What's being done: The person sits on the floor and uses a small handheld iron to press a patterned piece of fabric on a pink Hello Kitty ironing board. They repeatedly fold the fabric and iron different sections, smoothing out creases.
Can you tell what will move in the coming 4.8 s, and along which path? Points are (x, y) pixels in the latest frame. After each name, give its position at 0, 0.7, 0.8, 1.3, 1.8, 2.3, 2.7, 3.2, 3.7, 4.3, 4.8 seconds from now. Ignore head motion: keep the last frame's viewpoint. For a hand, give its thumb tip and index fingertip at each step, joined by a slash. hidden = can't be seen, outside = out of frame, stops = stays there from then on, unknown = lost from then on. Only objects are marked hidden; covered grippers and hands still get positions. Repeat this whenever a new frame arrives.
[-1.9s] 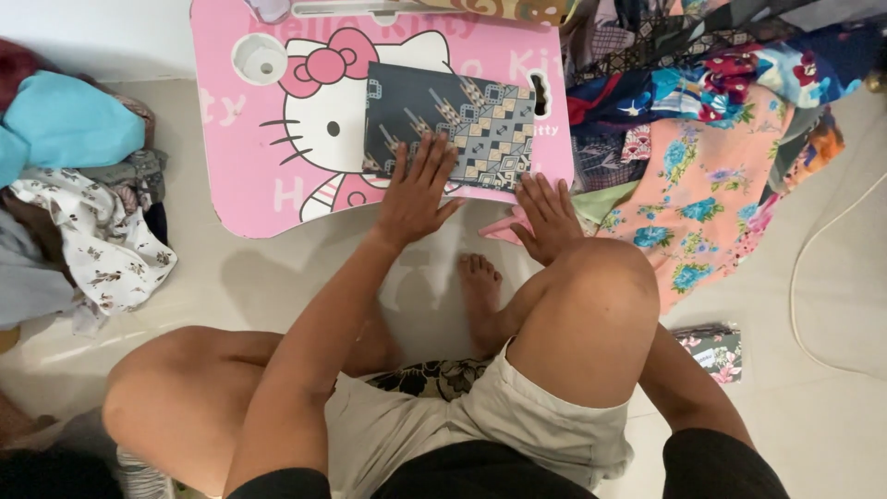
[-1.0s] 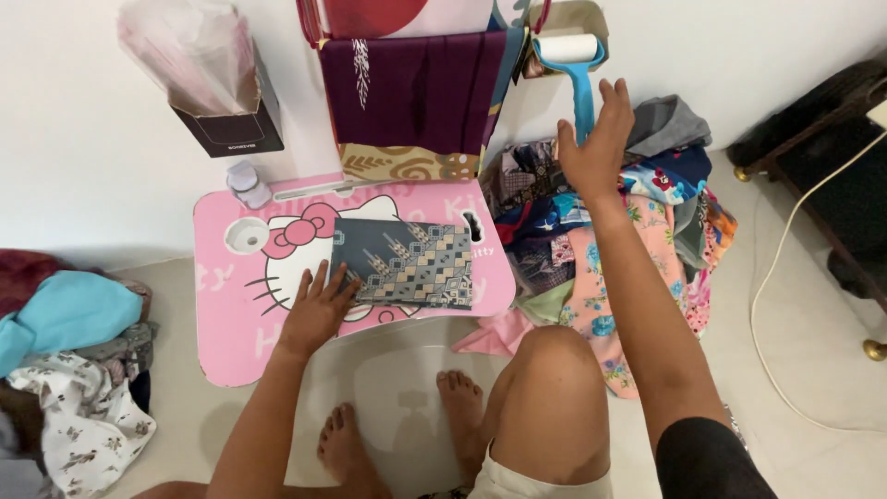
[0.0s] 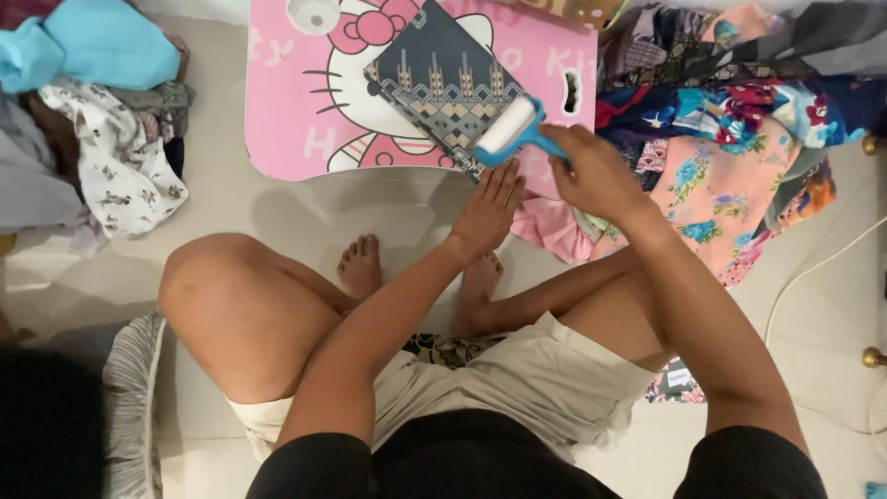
blue lint roller with white roll: (521, 134) (393, 76) (395, 80) (489, 101) (414, 30) (415, 115) (388, 86) (507, 157) (483, 71) (489, 74) (476, 104)
left hand: (511, 216)/(522, 177) (510, 219)/(522, 182) (517, 216)/(526, 175) (526, 214)/(529, 168) (514, 194)/(525, 162) (521, 218)/(531, 176) (527, 212)/(539, 180) (533, 238)/(557, 204) (530, 202)/(543, 175) (548, 229)/(568, 198) (474, 209)/(492, 194)
right hand: (552, 159)/(536, 129) (423, 93)/(402, 66) (428, 88)/(407, 63) (520, 116)/(504, 92) (443, 50)/(428, 21) (447, 135)/(428, 111) (419, 111)/(402, 85) (542, 174)/(525, 151) (513, 87)/(498, 65) (523, 102)/(511, 75) (506, 114)/(492, 97)

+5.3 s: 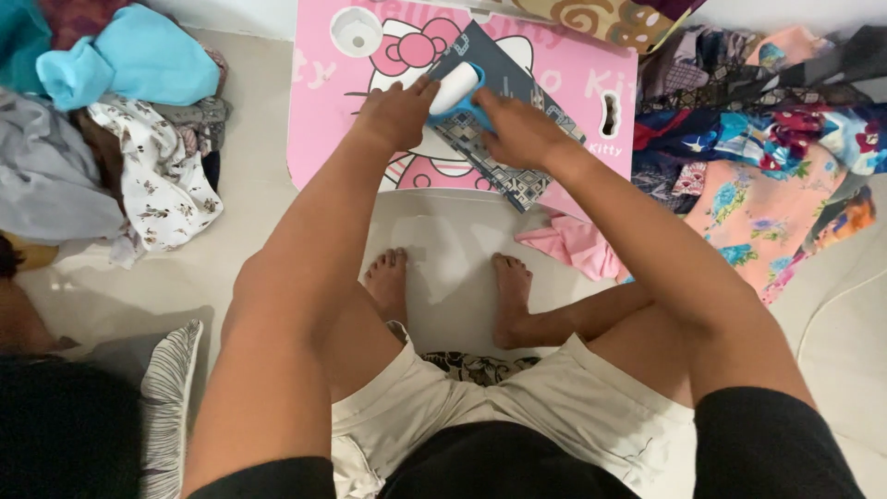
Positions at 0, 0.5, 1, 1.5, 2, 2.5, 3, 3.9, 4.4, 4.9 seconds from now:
dark grey patterned folded fabric: (502, 91) (502, 91) (502, 91) (502, 91) (502, 91) (502, 91) (502, 91) (502, 91) (502, 91) (584, 158)
blue lint roller with white roll: (462, 97) (558, 183) (542, 93) (514, 60) (581, 158) (453, 103) (567, 189) (483, 53) (583, 145) (883, 56)
left hand: (407, 123)/(436, 82) (411, 137)/(429, 104) (409, 134)/(416, 107) (405, 130)/(415, 102) (410, 125)/(420, 83) (407, 118)/(405, 65) (408, 124)/(421, 75) (494, 241)/(513, 209) (496, 218)/(507, 202) (523, 232)/(532, 184)
right hand: (483, 136)/(475, 107) (596, 210)/(579, 186) (569, 122)/(562, 94) (546, 95)/(538, 60) (617, 197)/(607, 165) (489, 141)/(475, 111) (607, 222)/(592, 190) (511, 96)/(502, 59) (616, 187)/(608, 153) outside

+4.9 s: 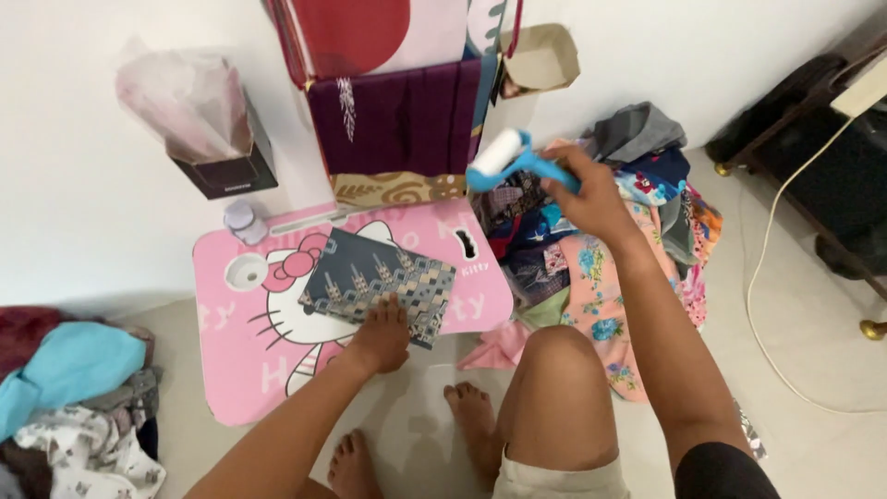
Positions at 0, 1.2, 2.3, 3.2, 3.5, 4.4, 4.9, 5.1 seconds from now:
dark grey patterned folded fabric: (378, 287) (381, 290) (409, 300) (396, 305) (395, 303) (404, 278) (376, 285) (358, 285)
blue lint roller with white roll: (516, 159) (558, 159) (558, 159) (558, 159) (558, 159) (558, 159) (587, 57) (487, 159)
left hand: (407, 352)/(399, 312) (380, 367)/(358, 299) (360, 315)/(357, 304) (382, 326)/(361, 292) (392, 346)/(365, 301) (374, 337)/(392, 312) (344, 325)/(350, 297) (434, 345)/(430, 307)
right hand: (543, 185)/(539, 154) (450, 332)/(445, 278) (471, 271)/(476, 282) (430, 297)/(434, 261) (425, 299)/(434, 263) (557, 110)/(590, 74) (586, 94)/(598, 69) (520, 177)/(512, 154)

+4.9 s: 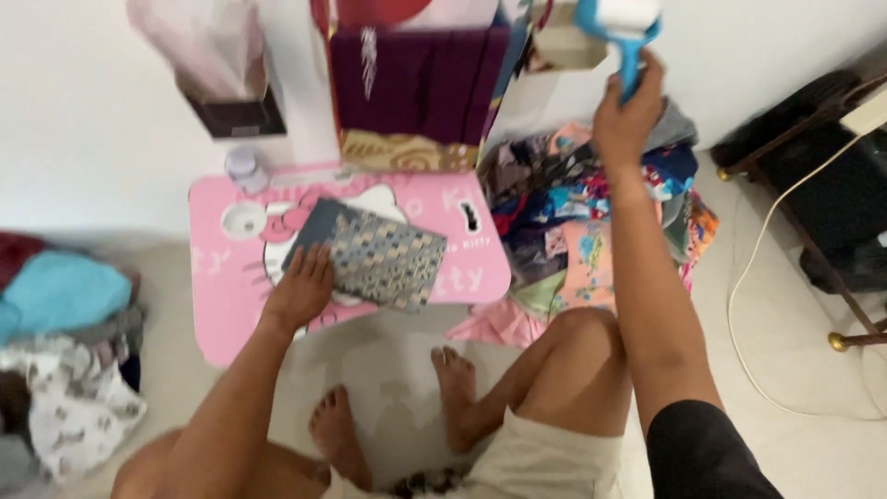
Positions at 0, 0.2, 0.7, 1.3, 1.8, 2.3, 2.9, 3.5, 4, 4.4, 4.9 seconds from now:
dark grey patterned folded fabric: (366, 254) (350, 252) (327, 251) stops
blue lint roller with white roll: (625, 37) (502, 136) (406, 245) (334, 220) (332, 269) (344, 275) (312, 255) (373, 228) (370, 222) (411, 238) (342, 239)
left hand: (327, 290)/(337, 263) (418, 321)/(419, 283) (437, 343)/(442, 307) (445, 369)/(445, 310) (428, 346)/(438, 312) (424, 355)/(438, 331) (429, 323)/(437, 305) (442, 334)/(448, 307) (453, 364)/(452, 332) (414, 295)/(383, 310) (407, 297)/(411, 302)
right hand: (615, 79)/(633, 53) (532, 160)/(528, 134) (432, 251)/(415, 239) (366, 226)/(348, 211) (356, 275)/(341, 262) (369, 284)/(358, 269) (336, 264)/(321, 250) (400, 234)/(384, 217) (397, 233)/(382, 214) (440, 245)/(424, 231) (371, 249)/(355, 235)

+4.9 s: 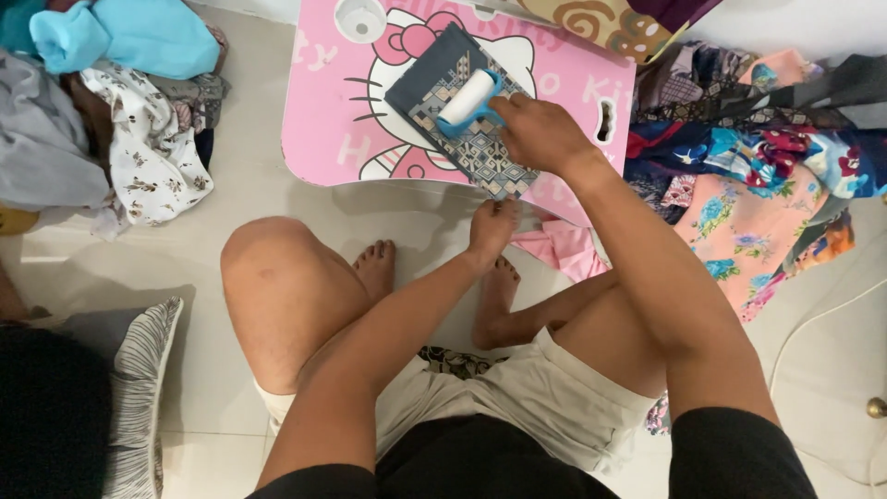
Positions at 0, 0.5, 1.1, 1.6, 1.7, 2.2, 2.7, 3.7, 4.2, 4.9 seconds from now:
blue lint roller with white roll: (478, 107) (497, 164) (428, 107) (488, 167) (473, 155) (436, 110) (527, 178) (555, 152) (486, 73) (484, 134)
left hand: (513, 200)/(508, 205) (507, 201)/(514, 211) (505, 199)/(511, 209) (507, 199)/(513, 210) (508, 200)/(513, 209) (511, 207)/(511, 213) (521, 211)/(511, 212) (531, 243)/(542, 220) (531, 246)/(535, 220) (518, 250)/(533, 221)
right hand: (506, 131)/(493, 107) (523, 187)/(513, 165) (452, 137)/(444, 110) (508, 181)/(499, 163) (498, 175)/(486, 155) (466, 137)/(452, 110) (554, 201)/(544, 178) (575, 167)/(570, 150) (511, 94)/(504, 71) (510, 154)/(500, 127)

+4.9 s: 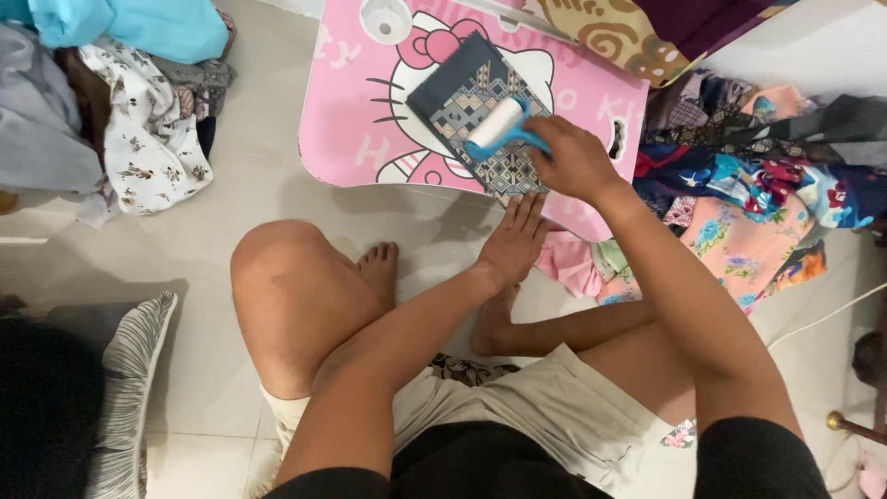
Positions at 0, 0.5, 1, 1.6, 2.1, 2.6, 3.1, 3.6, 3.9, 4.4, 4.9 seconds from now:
dark grey patterned folded fabric: (491, 116) (491, 116) (491, 116) (491, 116) (491, 116) (491, 116) (491, 116) (491, 116) (506, 123) (512, 128) (512, 128)
blue lint roller with white roll: (507, 130) (526, 135) (546, 117) (584, 145) (523, 167) (480, 121) (584, 168) (512, 67) (559, 129) (703, 136) outside
left hand: (526, 248)/(543, 221) (527, 262)/(547, 239) (517, 273)/(548, 220) (517, 275)/(546, 229) (528, 280)/(553, 259) (532, 280)/(558, 254) (561, 239)/(526, 236) (525, 217)/(526, 229) (523, 214)/(527, 228) (596, 295)/(590, 281) (604, 358)/(585, 355)
right hand: (532, 152)/(524, 125) (556, 161)/(546, 132) (569, 140)/(565, 116) (611, 174)/(607, 148) (548, 192)/(540, 166) (504, 154)/(500, 124) (607, 201)/(605, 176) (532, 98)/(534, 70) (581, 159)/(580, 131) (722, 166)/(730, 142) outside

